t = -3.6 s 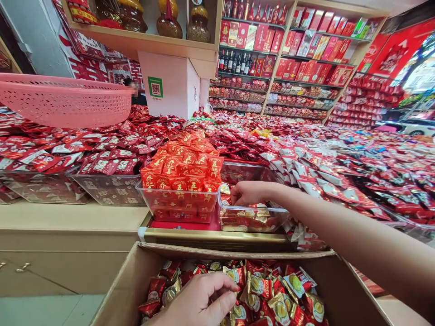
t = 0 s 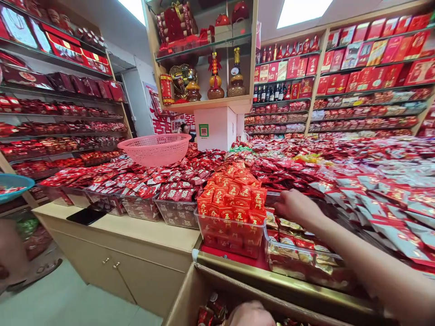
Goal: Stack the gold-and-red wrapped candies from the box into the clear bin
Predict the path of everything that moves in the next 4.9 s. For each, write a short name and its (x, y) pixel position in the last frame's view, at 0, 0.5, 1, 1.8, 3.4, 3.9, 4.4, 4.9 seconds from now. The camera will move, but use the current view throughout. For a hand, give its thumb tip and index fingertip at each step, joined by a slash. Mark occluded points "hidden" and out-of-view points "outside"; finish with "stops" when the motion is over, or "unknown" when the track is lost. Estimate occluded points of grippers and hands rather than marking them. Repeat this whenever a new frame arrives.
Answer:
gold-and-red wrapped candy: hidden (286, 305) (280, 304) (278, 293) (283, 212) hidden hidden hidden
right hand: (277, 205)/(282, 206) outside outside (295, 319)/(300, 320) (293, 215)/(291, 217) unknown

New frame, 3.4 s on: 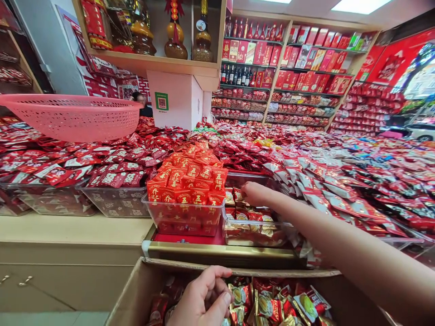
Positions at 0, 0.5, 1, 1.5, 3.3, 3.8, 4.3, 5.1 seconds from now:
gold-and-red wrapped candy: hidden hidden hidden hidden (237, 282) (236, 279) (235, 276) (230, 272)

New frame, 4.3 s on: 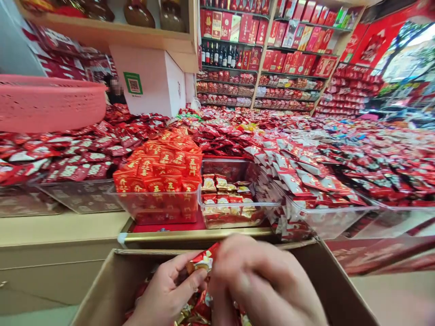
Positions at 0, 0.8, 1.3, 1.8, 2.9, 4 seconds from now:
gold-and-red wrapped candy: (205, 260) (199, 257) (205, 256) (198, 244) (188, 226) (189, 248)
left hand: (210, 267)/(209, 268) (204, 269)/(207, 262) (207, 269)/(207, 255) (197, 256)/(200, 253) unknown
right hand: (239, 265)/(219, 262) (229, 284)/(206, 288) unknown

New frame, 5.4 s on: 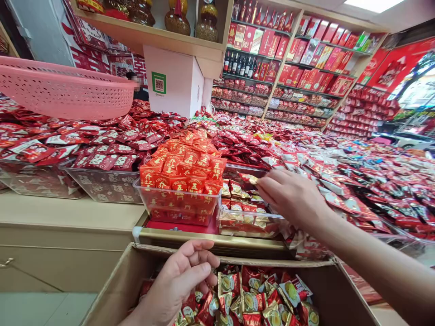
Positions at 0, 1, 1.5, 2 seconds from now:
left hand: (212, 264)/(214, 247) (226, 286)/(223, 280) stops
right hand: (260, 189)/(261, 192) (254, 190)/(251, 193) (232, 316)/(230, 309) outside/(238, 310)

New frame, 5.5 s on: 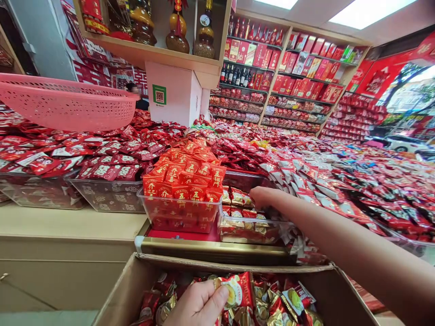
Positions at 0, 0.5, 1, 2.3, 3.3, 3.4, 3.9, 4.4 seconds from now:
gold-and-red wrapped candy: (235, 291) (234, 288) (224, 266) (227, 194) (226, 198) (227, 198) (227, 197) (241, 179)
gold-and-red wrapped candy: hidden hidden (206, 325) (213, 322) (216, 322) (215, 322) (216, 319) (219, 283)
left hand: (235, 288)/(235, 315) (233, 286)/(235, 311) (218, 264)/(217, 300) (223, 276)/(230, 293) (227, 281)/(233, 296) (227, 280)/(233, 295) (228, 278)/(233, 292) (227, 280)/(228, 269)
right hand: (260, 211)/(257, 208) (261, 209)/(257, 207) (253, 190)/(251, 193) (231, 204)/(231, 202) (232, 221)/(228, 221) (231, 218)/(228, 218) (233, 219)/(230, 219) (246, 175)/(244, 175)

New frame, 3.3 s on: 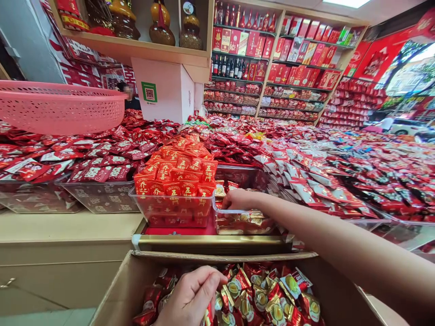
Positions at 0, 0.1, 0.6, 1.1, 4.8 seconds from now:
gold-and-red wrapped candy: (220, 193) (220, 193) (220, 192) (232, 173) (232, 188)
gold-and-red wrapped candy: (209, 312) (209, 311) (209, 309) (212, 275) hidden
left hand: (219, 272)/(227, 285) (219, 271)/(227, 285) (220, 269)/(227, 282) (218, 271)/(222, 261) unknown
right hand: (226, 215)/(223, 215) (225, 212)/(223, 212) (228, 212)/(224, 213) (236, 168)/(234, 169) (236, 199)/(235, 186)

